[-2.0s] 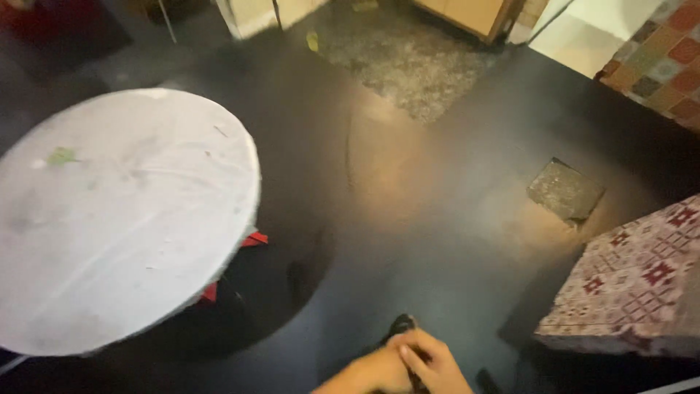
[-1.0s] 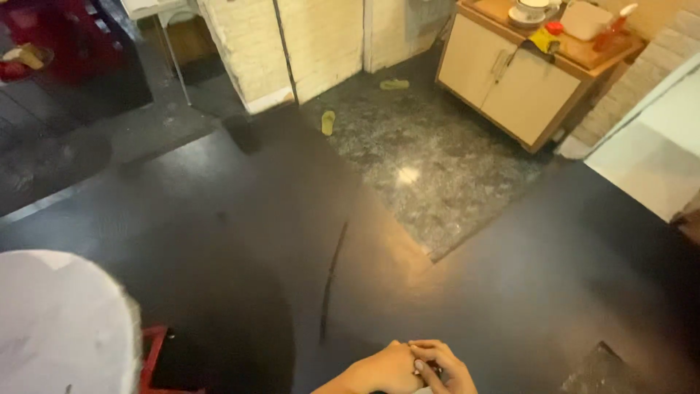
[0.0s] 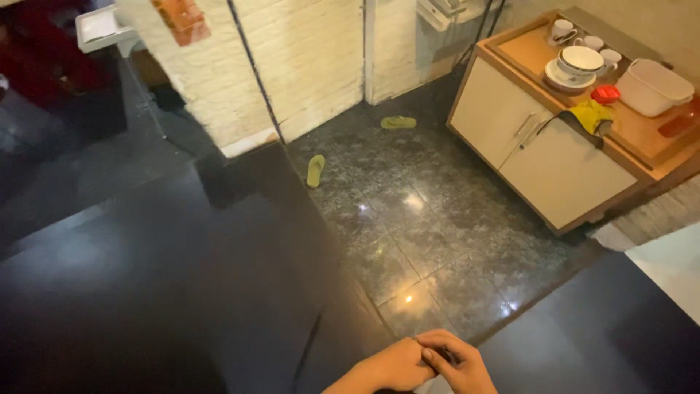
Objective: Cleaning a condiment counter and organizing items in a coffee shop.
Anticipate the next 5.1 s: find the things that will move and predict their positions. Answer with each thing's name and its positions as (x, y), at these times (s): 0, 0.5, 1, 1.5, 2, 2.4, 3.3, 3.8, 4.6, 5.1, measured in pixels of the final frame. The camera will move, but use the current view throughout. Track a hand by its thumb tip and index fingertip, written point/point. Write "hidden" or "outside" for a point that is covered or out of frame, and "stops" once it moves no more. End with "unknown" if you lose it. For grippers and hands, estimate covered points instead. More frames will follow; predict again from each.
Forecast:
orange spray bottle with white trigger: (681, 120) (681, 120) (681, 120) (681, 120) (681, 120) (684, 120) (607, 155) (639, 160) (688, 134) (682, 123)
yellow cleaning cloth: (588, 117) (588, 117) (588, 117) (588, 117) (588, 117) (588, 117) (588, 117) (588, 117) (599, 124) (636, 169)
left hand: (439, 368)/(450, 362) (471, 256)/(468, 256) (466, 174)/(470, 175) (494, 104)/(495, 111) (522, 90)/(520, 94) (550, 89)/(548, 95) (540, 131)/(539, 137) (549, 126)/(546, 130) (579, 135)/(580, 127) (596, 160)/(591, 157)
right hand: (429, 356)/(422, 344) (465, 240)/(461, 241) (478, 158)/(474, 155) (523, 125)/(521, 127) (661, 146)/(690, 160) (684, 130)/outside (609, 154)/(612, 157) (642, 152)/(643, 155) (674, 133)/outside (632, 171)/(638, 176)

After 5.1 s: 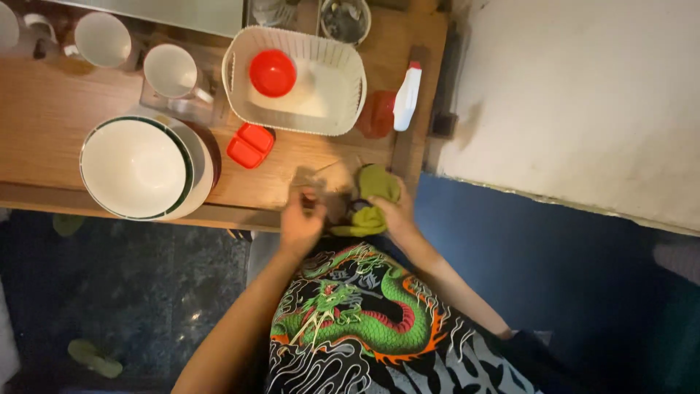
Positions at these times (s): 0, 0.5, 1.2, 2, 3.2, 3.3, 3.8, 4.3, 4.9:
yellow cleaning cloth: (371, 200) (357, 205) (86, 227) outside outside outside outside outside outside
clear square plastic lid: (334, 189) (327, 199) (74, 250) outside outside outside outside outside outside
left hand: (325, 204)/(316, 191) (318, 185)/(318, 182) (34, 263)/(86, 174) outside outside outside outside outside outside
right hand: (369, 196)/(378, 172) (343, 202)/(353, 177) (83, 246)/(52, 207) outside outside outside outside outside outside

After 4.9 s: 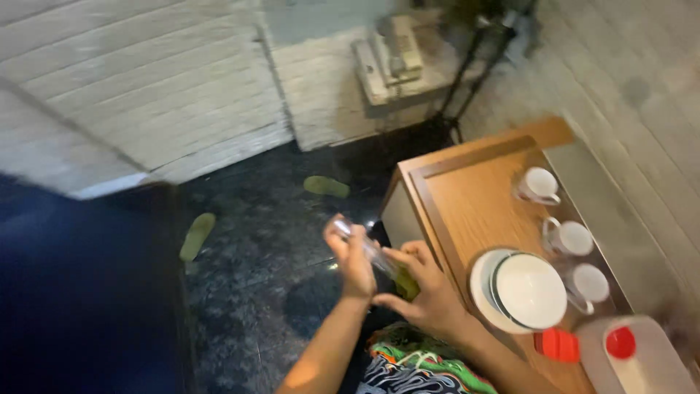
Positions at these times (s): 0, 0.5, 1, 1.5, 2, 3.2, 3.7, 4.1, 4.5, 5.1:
yellow cleaning cloth: (405, 280) (429, 326) (418, 319) (231, 241) (227, 195) (127, 83) (188, 150) (233, 243) outside outside
clear square plastic lid: (364, 246) (395, 279) (327, 324) (248, 275) (236, 231) (129, 90) (183, 109) (253, 219) outside outside
left hand: (347, 231)/(340, 216) (348, 299)/(347, 246) (275, 344)/(298, 290) (214, 254)/(254, 219) (198, 206)/(239, 183) (88, 65)/(151, 72) (149, 101)/(216, 104) (224, 206)/(294, 210) (269, 393)/(349, 391) outside
right hand: (381, 292)/(389, 248) (442, 275)/(426, 273) (408, 279)/(404, 275) (243, 271)/(236, 230) (242, 216)/(220, 192) (128, 103)/(120, 73) (179, 153)/(201, 133) (212, 259)/(239, 224) outside/(309, 390) outside

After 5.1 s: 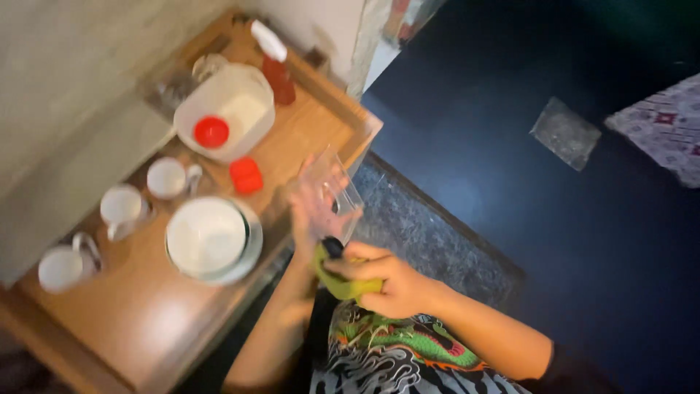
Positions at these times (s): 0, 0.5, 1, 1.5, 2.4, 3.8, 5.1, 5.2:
yellow cleaning cloth: (342, 274) (283, 171) (298, 122) (344, 50) (348, 138) (257, 99) (324, 121) (339, 132)
clear square plastic lid: (329, 199) (281, 145) (268, 120) (313, 101) (329, 127) (231, 152) (336, 153) (336, 159)
left hand: (295, 203)/(312, 163) (231, 144)/(281, 120) (225, 120)/(251, 91) (272, 94)/(276, 81) (321, 135)/(279, 123) (177, 177)/(212, 155) (301, 173)/(321, 155) (306, 179)/(315, 160)
right hand: (365, 295)/(330, 267) (298, 199)/(259, 161) (308, 141)/(272, 112) (347, 68)/(332, 30) (365, 139)/(334, 139) (253, 73)/(226, 88) (322, 113)/(322, 113) (338, 124)/(340, 125)

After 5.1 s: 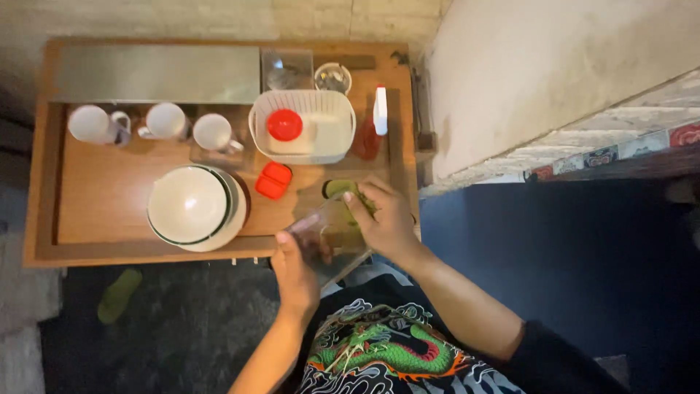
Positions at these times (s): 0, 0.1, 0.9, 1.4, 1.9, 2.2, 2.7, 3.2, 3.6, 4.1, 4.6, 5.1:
yellow cleaning cloth: (345, 206) (353, 222) (384, 204) (353, 192) (348, 186) (348, 149) (392, 148) (391, 195) (365, 238) (376, 237) (407, 262) (341, 230)
clear square plastic lid: (328, 241) (328, 242) (369, 230) (331, 214) (303, 177) (312, 182) (354, 173) (366, 185) (336, 222) (350, 207) (358, 193) (358, 193)
left hand: (280, 234)/(323, 225) (280, 241)/(316, 223) (322, 238)/(345, 234) (288, 203)/(319, 216) (239, 187)/(282, 164) (263, 155)/(314, 169) (297, 153)/(332, 168) (308, 212)/(347, 193) (299, 252)/(300, 236) (336, 229)/(330, 220) (312, 228)/(309, 219) (279, 155)/(281, 138)
right hand: (347, 199)/(352, 196) (357, 216)/(362, 216) (380, 209)/(382, 195) (354, 193)/(359, 189) (351, 171)/(347, 167) (346, 152)/(351, 141) (392, 145)/(401, 145) (395, 175)/(390, 185) (355, 222)/(354, 226) (370, 214)/(374, 217) (406, 228)/(411, 228) (363, 211)/(364, 214)

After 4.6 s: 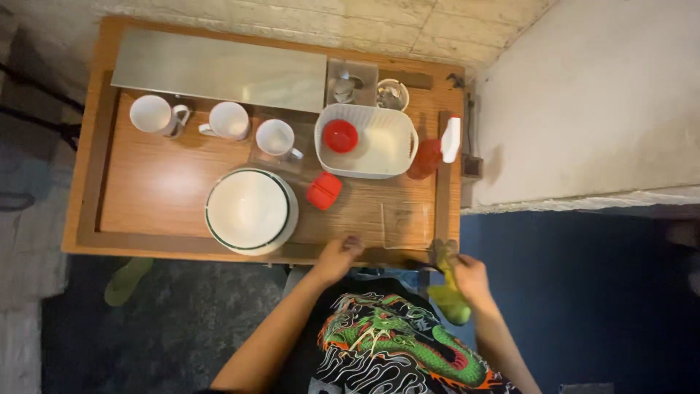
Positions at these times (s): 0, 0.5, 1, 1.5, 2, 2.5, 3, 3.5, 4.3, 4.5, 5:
orange spray bottle with white trigger: (433, 152) (433, 152) (433, 152) (433, 152) (425, 152) (471, 199) (415, 256) (407, 249) (357, 235) (352, 237) (344, 229)
yellow cleaning cloth: (448, 289) (403, 258) (380, 272) (380, 209) (362, 194) stops
small round red bowl: (339, 136) (339, 136) (338, 137) (379, 141) (316, 289) (373, 247) (377, 228) (363, 209) (333, 195) (337, 197) (328, 189)
left hand: (359, 247)/(354, 237) (349, 179)/(350, 161) (360, 155)/(368, 140) (384, 157)/(391, 115) (298, 270)/(312, 263) (349, 227)/(373, 222) (355, 215)/(375, 207) (338, 194)/(364, 189) (313, 176)/(343, 181) (318, 178)/(344, 183) (307, 171)/(334, 173)
right hand: (447, 254)/(449, 254) (422, 240)/(419, 242) (391, 261)/(389, 258) (382, 214)/(402, 195) (421, 156)/(452, 132) (460, 191)/(473, 170) (411, 260)/(405, 243) (406, 253)/(400, 237) (346, 239)/(348, 224) (340, 242)/(343, 229) (334, 234)/(337, 219)

